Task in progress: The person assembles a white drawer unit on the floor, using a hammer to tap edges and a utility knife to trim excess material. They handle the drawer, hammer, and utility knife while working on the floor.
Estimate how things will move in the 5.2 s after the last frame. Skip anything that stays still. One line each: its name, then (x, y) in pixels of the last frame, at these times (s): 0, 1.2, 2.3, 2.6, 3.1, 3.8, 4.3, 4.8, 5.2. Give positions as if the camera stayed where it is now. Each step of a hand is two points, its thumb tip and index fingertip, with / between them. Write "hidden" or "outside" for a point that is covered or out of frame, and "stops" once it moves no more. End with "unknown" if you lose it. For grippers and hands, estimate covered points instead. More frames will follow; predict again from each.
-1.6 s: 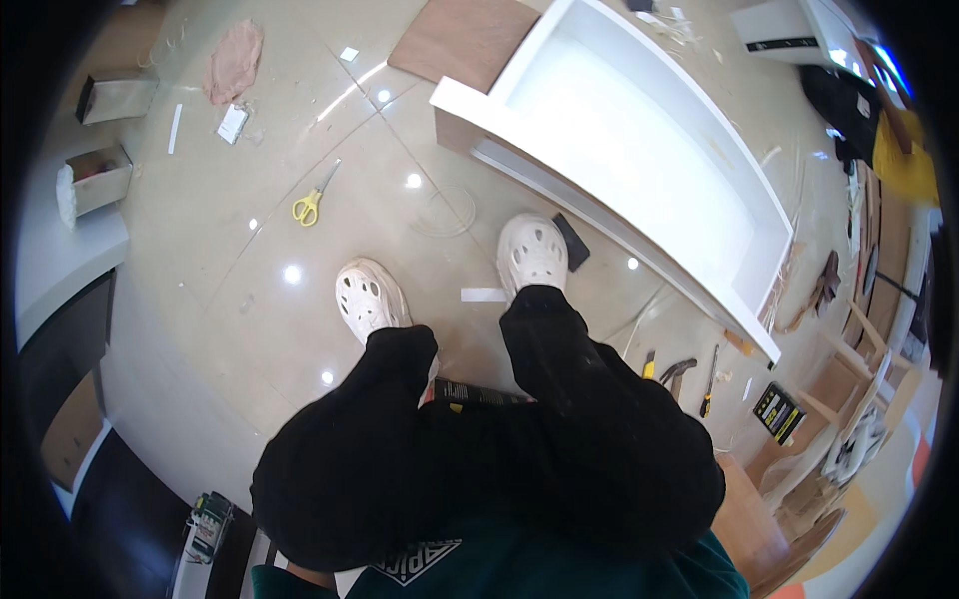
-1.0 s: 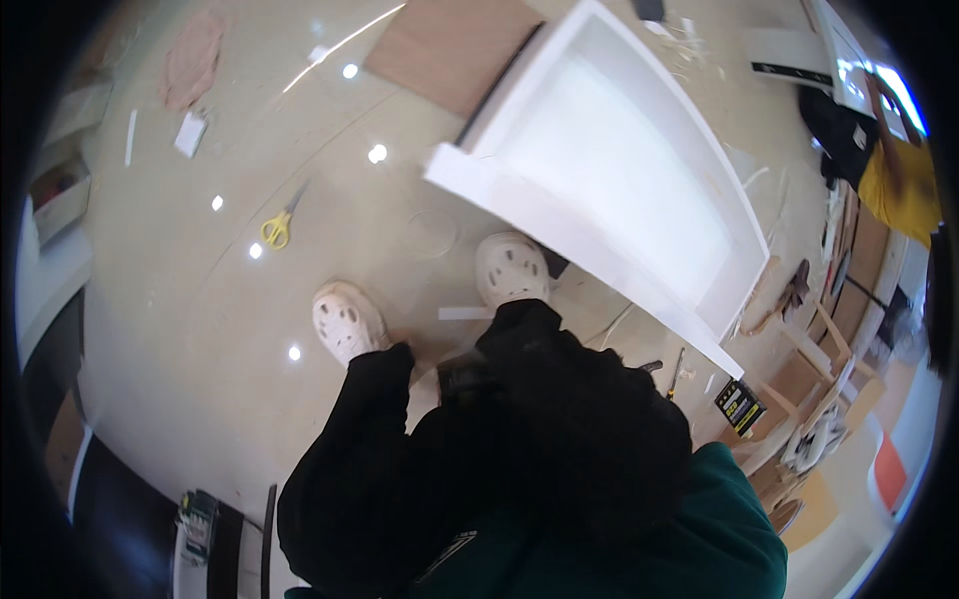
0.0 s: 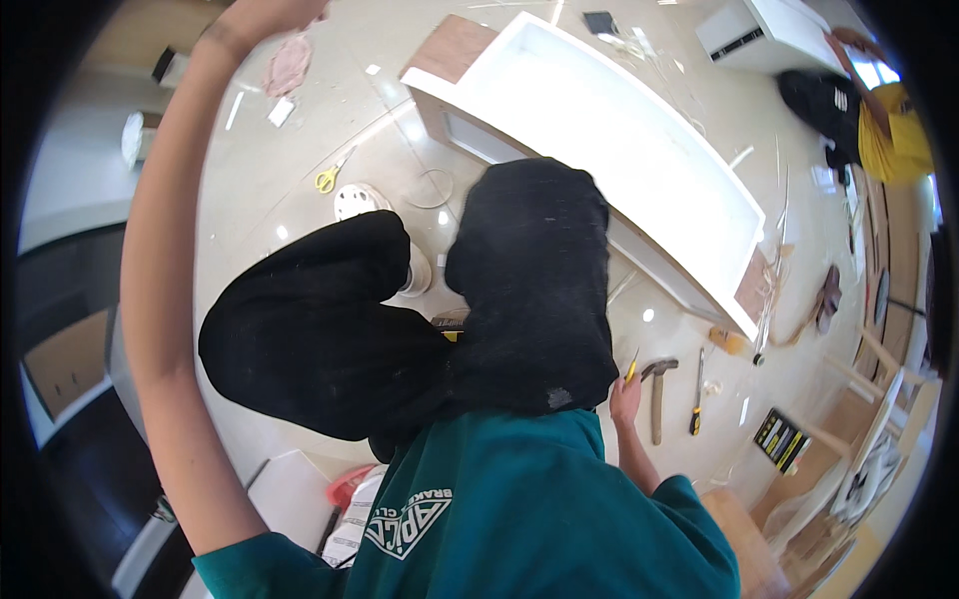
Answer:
yellow utility knife: (631, 370) (463, 32) (354, 15) outside (368, 1) (372, 21) (400, 18) (445, 68) (441, 78)
left hand: (299, 19)/(305, 17) (395, 109)/(410, 104) (322, 18)/outside (344, 8)/outside (353, 8)/outside (344, 11)/(392, 0) (361, 79)/(388, 67) (413, 96)/(428, 84) (431, 69)/(450, 75)
right hand: (618, 378)/(627, 376) (444, 32)/(455, 28) (357, 12)/(363, 32) outside/(396, 32) (379, 1)/(392, 36) (388, 33)/(389, 28) (383, 12)/(397, 10) (441, 71)/(458, 70) (443, 85)/(455, 84)

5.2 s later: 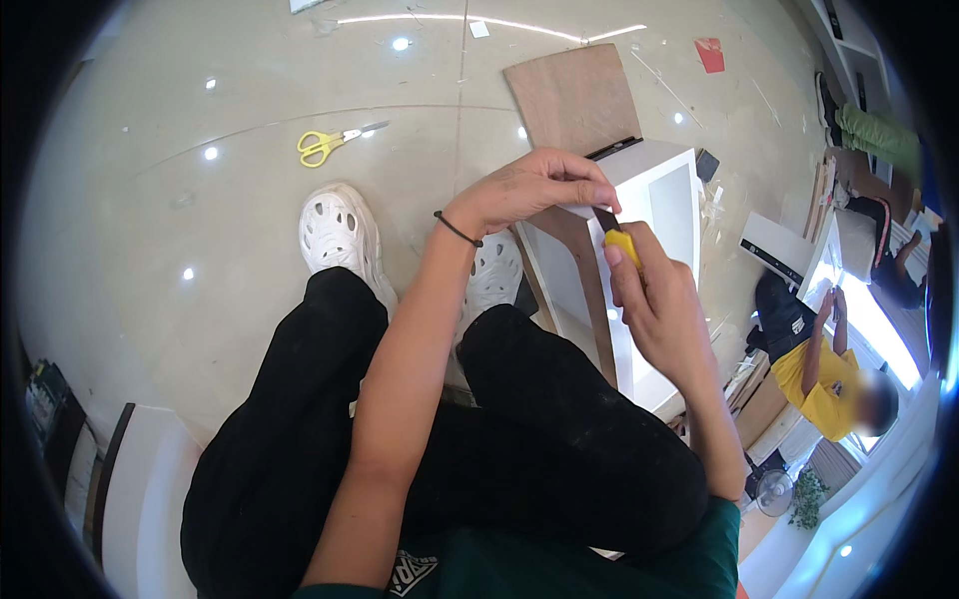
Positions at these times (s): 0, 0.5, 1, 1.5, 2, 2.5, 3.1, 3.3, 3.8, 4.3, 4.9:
yellow utility knife: (622, 252) (626, 275) (620, 282) (618, 279) (619, 275) (623, 273) (623, 270) (623, 269) (620, 264) (616, 256) (628, 229)
left hand: (606, 193)/(610, 210) (612, 221)/(618, 235) (616, 236)/(620, 249) (615, 236)/(619, 248) (618, 234)/(621, 247) (619, 228)/(623, 244) (623, 222)/(624, 243) (624, 223)/(624, 243) (622, 225)/(622, 239) (622, 225)/(621, 238) (591, 132)/(598, 142)
right hand: (612, 252)/(615, 248) (614, 276)/(619, 270) (609, 289)/(619, 262) (608, 289)/(617, 262) (611, 285)/(619, 265) (614, 287)/(627, 265) (613, 283)/(627, 261) (612, 283)/(627, 259) (611, 277)/(623, 243) (608, 273)/(623, 239) (622, 246)/(639, 233)

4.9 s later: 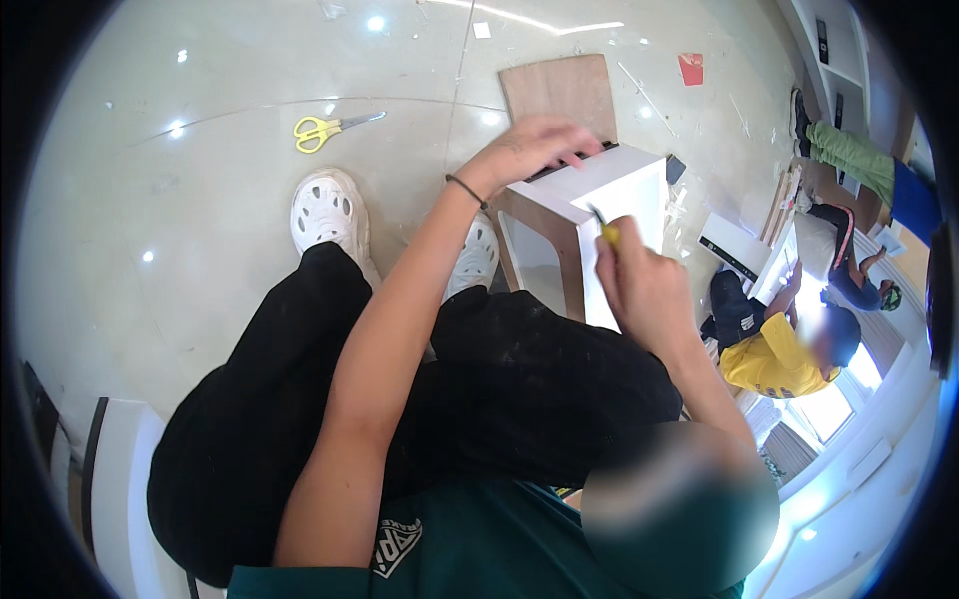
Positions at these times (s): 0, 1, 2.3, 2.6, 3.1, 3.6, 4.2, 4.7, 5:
yellow utility knife: (608, 234) (602, 287) (592, 244) (593, 247) (596, 240) (594, 237) (591, 229) (626, 264) (616, 276)
left hand: (580, 143)/(584, 151) (542, 210)/(552, 210) (593, 177)/(589, 209) (582, 154)/(594, 209) (569, 130)/(599, 193) (570, 128)/(598, 192) (560, 124)/(596, 167) (560, 224)/(566, 207) (561, 216)/(565, 207)
right hand: (603, 248)/(618, 237) (596, 286)/(587, 292) (587, 255)/(600, 246) (589, 262)/(603, 250) (589, 257)/(605, 249) (587, 252)/(604, 247) (584, 243)/(598, 237) (613, 270)/(622, 264) (605, 282)/(607, 277)

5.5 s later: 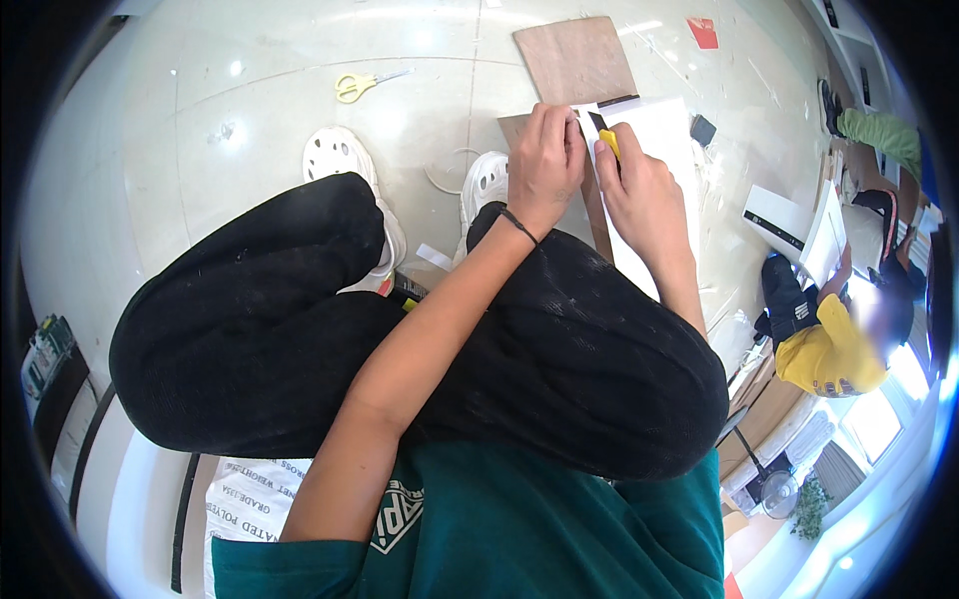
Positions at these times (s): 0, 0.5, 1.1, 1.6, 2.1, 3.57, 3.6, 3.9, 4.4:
yellow utility knife: (608, 141) (603, 137) (603, 136) (602, 130) (663, 137) (606, 152) (606, 151) (604, 143) (601, 142)
left hand: (574, 127)/(570, 119) (583, 133)/(573, 126) (586, 134)/(574, 130) (589, 136)/(577, 137) (584, 139)/(576, 130) (581, 144)/(579, 144) stops
right hand: (599, 149)/(612, 153) (598, 146)/(614, 146) (598, 146)/(617, 148) (596, 136)/(616, 142) (643, 141)/(652, 150) (600, 160)/(618, 160) stops

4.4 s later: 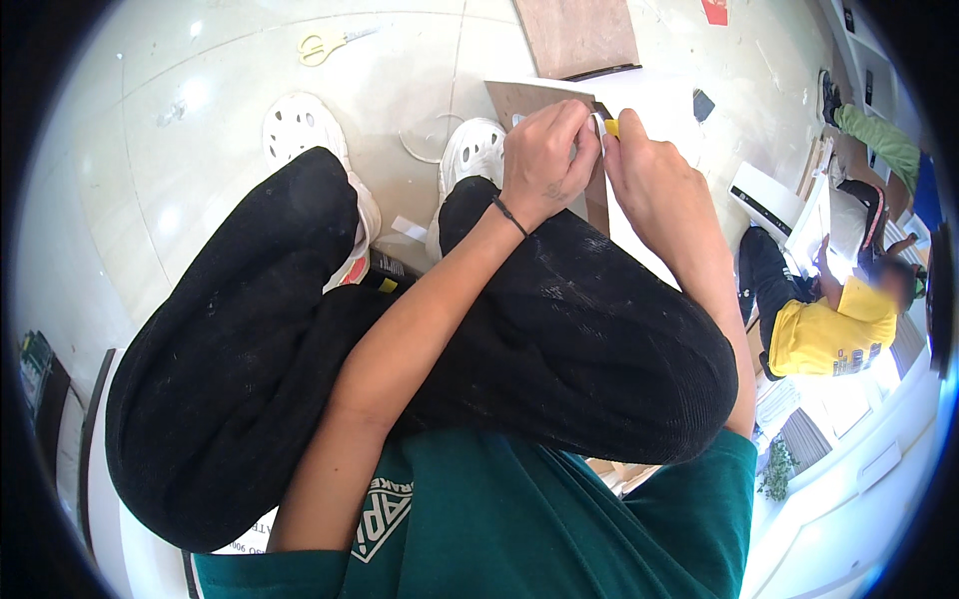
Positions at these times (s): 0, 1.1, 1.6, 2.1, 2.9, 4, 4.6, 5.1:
yellow utility knife: (611, 127) (614, 140) (640, 144) (612, 141) (605, 136) (631, 158) (608, 144) (605, 141)
right hand: (608, 141)/(628, 146) (608, 153)/(629, 161) (632, 155)/(651, 162) (611, 154)/(627, 162) (603, 151)/(620, 154) (626, 170)/(641, 174) (606, 156)/(622, 161) (604, 152)/(622, 156)

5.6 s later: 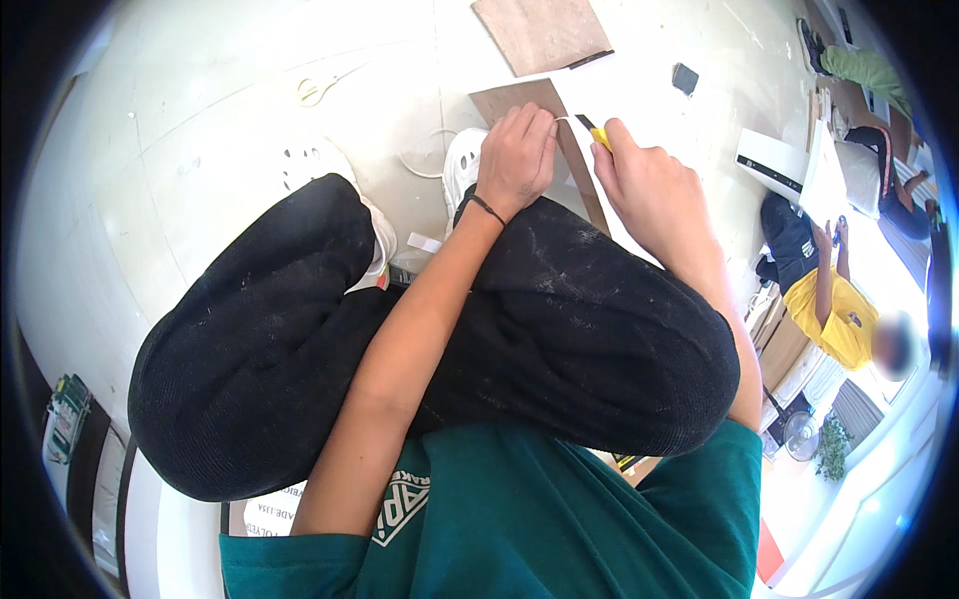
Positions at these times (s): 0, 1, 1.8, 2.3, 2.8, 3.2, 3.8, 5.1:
yellow utility knife: (601, 138) (589, 133) (586, 131) (594, 140) (596, 140) (594, 140) (601, 148) (659, 255)
left hand: (552, 133)/(547, 131) (558, 128)/(548, 132) (563, 140)/(554, 141) (560, 139)/(552, 138) (564, 141)/(555, 140) (561, 146)/(555, 144) (563, 147)/(555, 144) (576, 156)/(570, 124)
right hand: (594, 148)/(614, 148) (587, 145)/(608, 148) (586, 141)/(605, 144) (594, 149)/(614, 154) (594, 151)/(614, 153) (591, 149)/(614, 153) (599, 158)/(618, 157) (653, 246)/(637, 255)

